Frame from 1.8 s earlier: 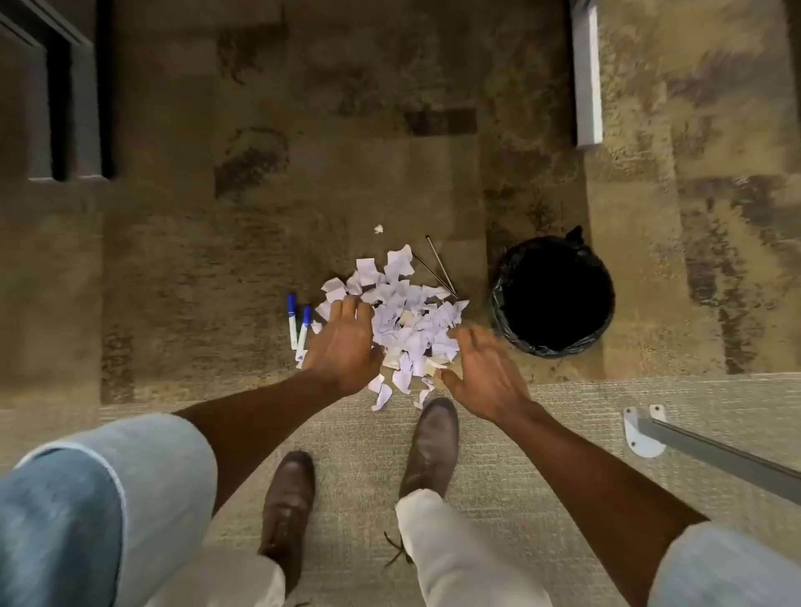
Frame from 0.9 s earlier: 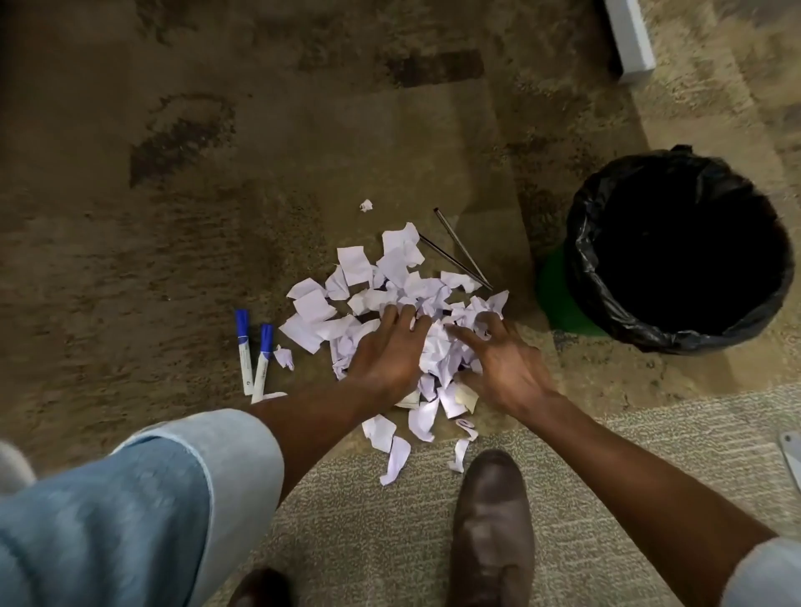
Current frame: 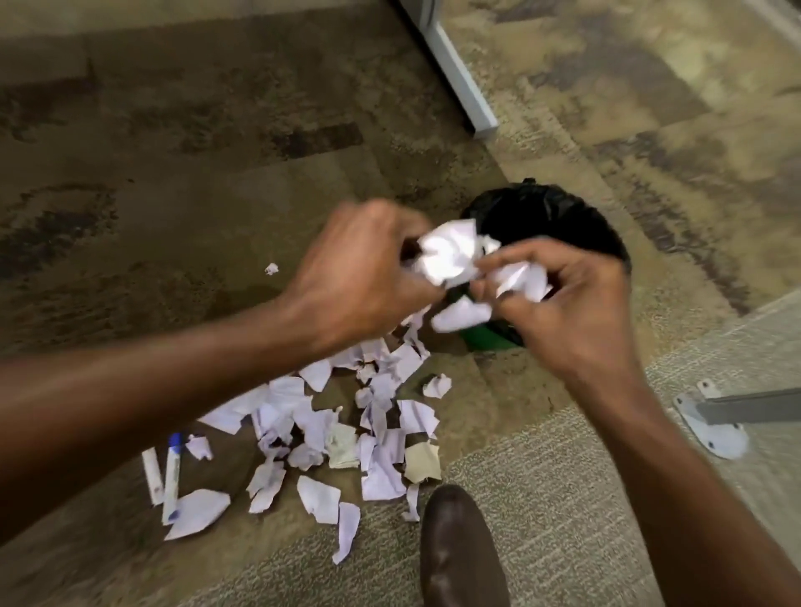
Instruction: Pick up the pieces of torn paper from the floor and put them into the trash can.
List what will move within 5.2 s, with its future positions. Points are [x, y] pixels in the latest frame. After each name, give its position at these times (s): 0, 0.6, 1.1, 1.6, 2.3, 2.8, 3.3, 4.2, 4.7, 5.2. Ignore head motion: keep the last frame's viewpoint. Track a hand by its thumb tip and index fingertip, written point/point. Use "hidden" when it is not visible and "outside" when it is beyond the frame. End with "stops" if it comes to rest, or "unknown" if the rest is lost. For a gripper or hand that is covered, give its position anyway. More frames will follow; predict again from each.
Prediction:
torn paper pieces: [469, 265] [554, 279] [338, 413] [338, 413] [360, 357] [496, 243] [560, 263] [334, 435] [361, 426] [371, 366]
left hand: [446, 280]/[435, 268] [564, 271]/[550, 230] [345, 347]/[324, 295] [348, 385]/[352, 327] [336, 345]/[341, 341] [485, 218]/[484, 209] [572, 224]/[539, 242] [362, 409]/[327, 336] [345, 392]/[355, 350] [336, 350]/[339, 353]
right hand: [479, 287]/[483, 263] [571, 273]/[583, 244] [371, 383]/[393, 332] [368, 417]/[357, 366] [384, 378]/[380, 360] [492, 263]/[504, 250] [550, 264]/[560, 251] [379, 454]/[429, 394] [378, 441]/[382, 424] [396, 409]/[403, 405]

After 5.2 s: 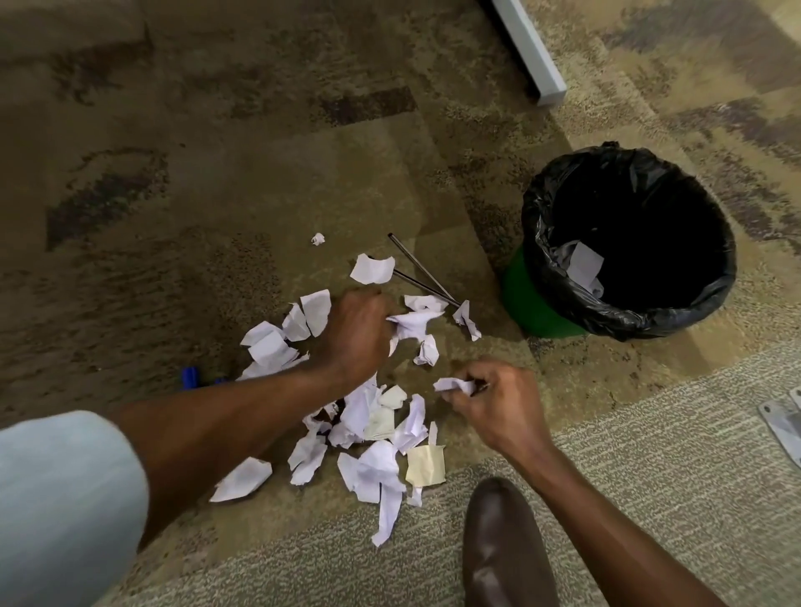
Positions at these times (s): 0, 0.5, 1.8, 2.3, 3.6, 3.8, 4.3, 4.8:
torn paper pieces: [419, 344] [649, 167] [370, 415] [443, 340] [399, 449] stops
left hand: [383, 325]/[386, 328] [583, 145]/[586, 151] [441, 367]/[424, 291] [422, 348]/[436, 323] [654, 205]/[655, 197] [570, 217]/[568, 222] [337, 343]/[317, 300] [327, 350]/[331, 307]
right hand: [443, 392]/[451, 388] [626, 218]/[654, 196] [476, 360]/[451, 309] [474, 355]/[457, 346] [664, 227]/[659, 216] [666, 220]/[650, 206] [421, 250]/[407, 244] [376, 282]/[357, 261]

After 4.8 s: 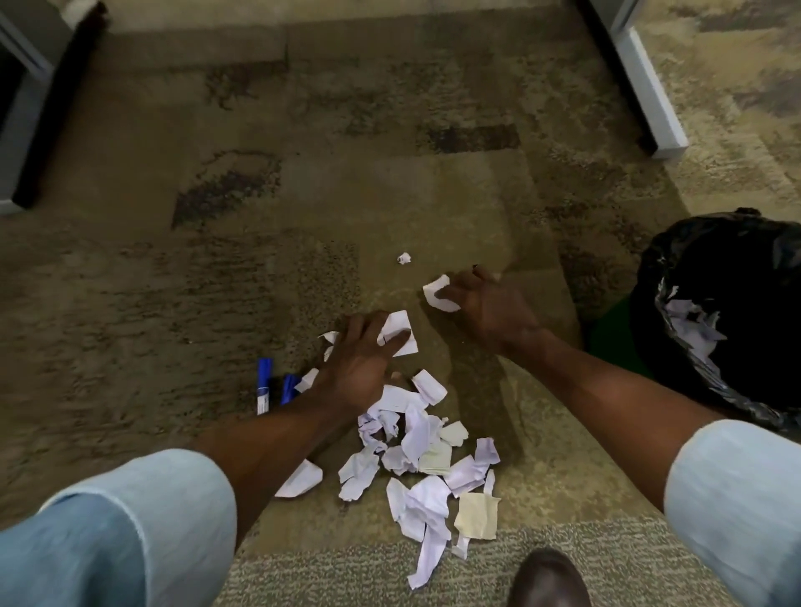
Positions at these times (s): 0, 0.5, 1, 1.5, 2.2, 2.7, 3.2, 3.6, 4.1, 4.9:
torn paper pieces: [407, 432] [413, 306] [387, 307] [409, 308] outside [424, 460] [424, 460] [456, 445] [478, 440] outside
left hand: [395, 368]/[407, 326] [389, 345]/[387, 345] [394, 372]/[402, 361] [398, 350]/[402, 355] [797, 237]/[776, 246] [734, 258]/[693, 256] [461, 440]/[453, 365] [452, 439]/[458, 412] [457, 414]/[454, 418] outside
right hand: [456, 311]/[440, 286] [425, 272]/[440, 271] [391, 263]/[395, 250] [422, 276]/[431, 281] outside [756, 324]/[756, 325] [454, 510]/[476, 440] [474, 481]/[467, 452] [496, 451]/[493, 444] outside

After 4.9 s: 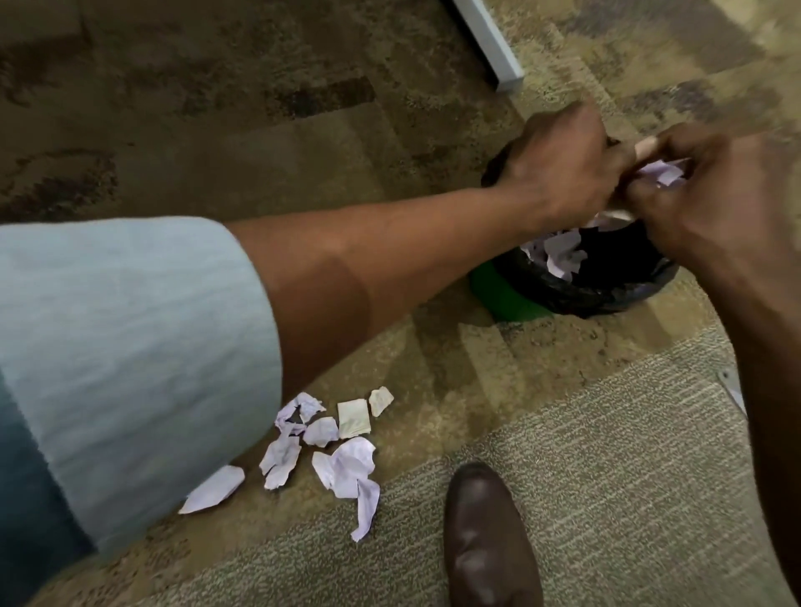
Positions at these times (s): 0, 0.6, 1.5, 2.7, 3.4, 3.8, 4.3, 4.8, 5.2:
torn paper pieces: [651, 175] [311, 438] [338, 422] [630, 154] [539, 252] [539, 252] [280, 417] [302, 410] [387, 299]
left hand: [638, 137]/[592, 182] [461, 198]/[422, 246] [310, 442]/[322, 411] [574, 151]/[550, 153] [509, 144]/[497, 152] [287, 333]/[257, 323] [263, 387]/[251, 336] [263, 363]/[273, 350] [370, 269]/[379, 254]
right hand: [633, 171]/[625, 155] [465, 278]/[465, 271] [362, 440]/[355, 416] [599, 158]/[616, 166] [551, 182]/[570, 164] [340, 493]/[339, 413] [352, 498]/[330, 469] [349, 501]/[351, 496] [408, 364]/[417, 363]

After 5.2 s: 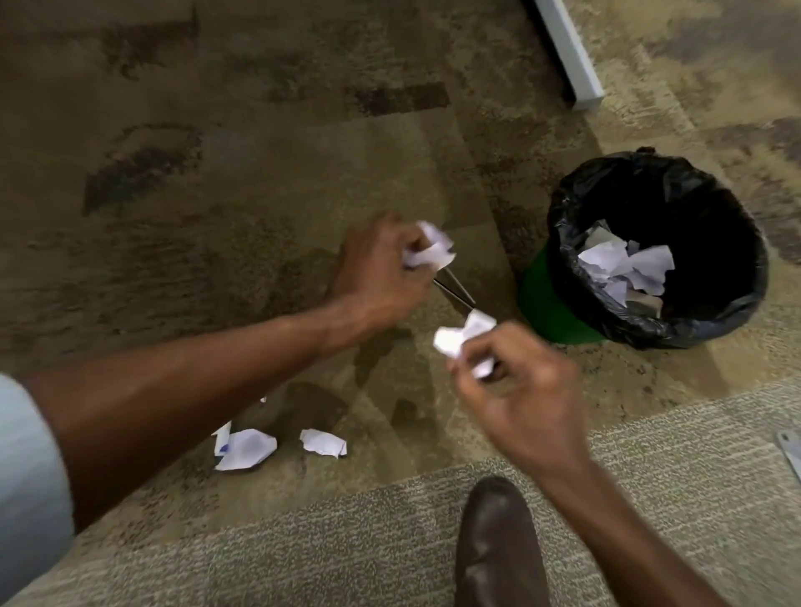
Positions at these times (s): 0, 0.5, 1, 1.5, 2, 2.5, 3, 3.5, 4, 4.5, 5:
torn paper pieces: [448, 298] [699, 189] [590, 258] [590, 258] [243, 417] [263, 435] [355, 368] [599, 225] [631, 266] stops
left hand: [432, 267]/[443, 254] [697, 155]/[685, 155] [553, 162]/[534, 167] [277, 387]/[276, 336] [244, 393]/[274, 371] [270, 365]/[280, 367] [348, 316]/[340, 311] [608, 178]/[579, 177] [647, 217]/[653, 164] [426, 238]/[420, 235] [289, 348]/[247, 311]
right hand: [456, 365]/[466, 365] [674, 225]/[676, 238] [623, 220]/[614, 213] [293, 473]/[305, 422] [256, 477]/[261, 437] [300, 450]/[290, 441] [380, 379]/[377, 372] [609, 231]/[614, 213] [711, 246]/[701, 206] [553, 213]/[545, 201] [443, 284]/[437, 261]

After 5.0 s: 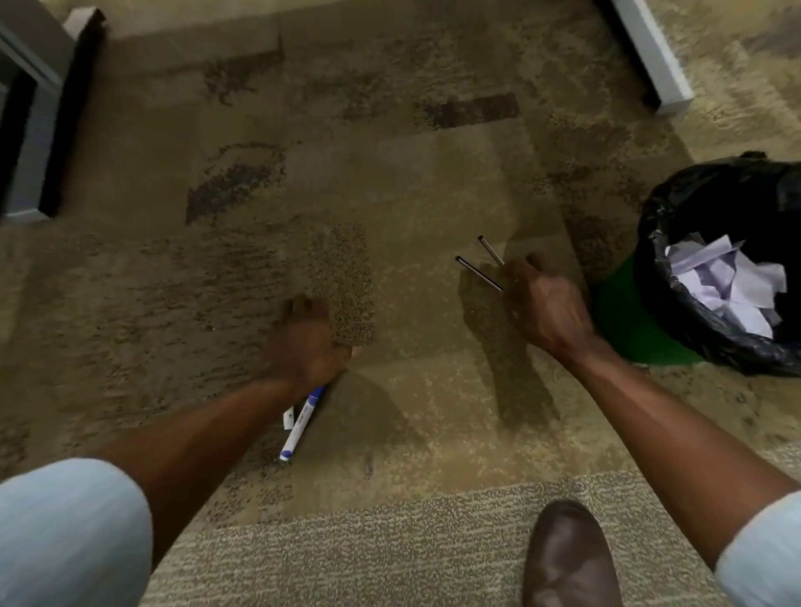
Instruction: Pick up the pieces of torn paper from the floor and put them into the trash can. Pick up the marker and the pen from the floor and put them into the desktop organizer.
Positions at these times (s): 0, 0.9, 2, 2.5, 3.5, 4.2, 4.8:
pair of blue-capped white markers: [298, 417] [307, 376] [451, 334] [794, 132] hidden hidden hidden
pair of thin black and silver pens: [491, 265] [496, 280] [491, 346] [733, 214] hidden hidden hidden
left hand: [358, 352]/[320, 315] [327, 381]/[296, 375] [451, 324]/[454, 320] [588, 230]/[631, 257] unknown
right hand: [512, 295]/[506, 272] [506, 297]/[515, 291] [496, 365]/[495, 365] [773, 309]/[769, 294] unknown

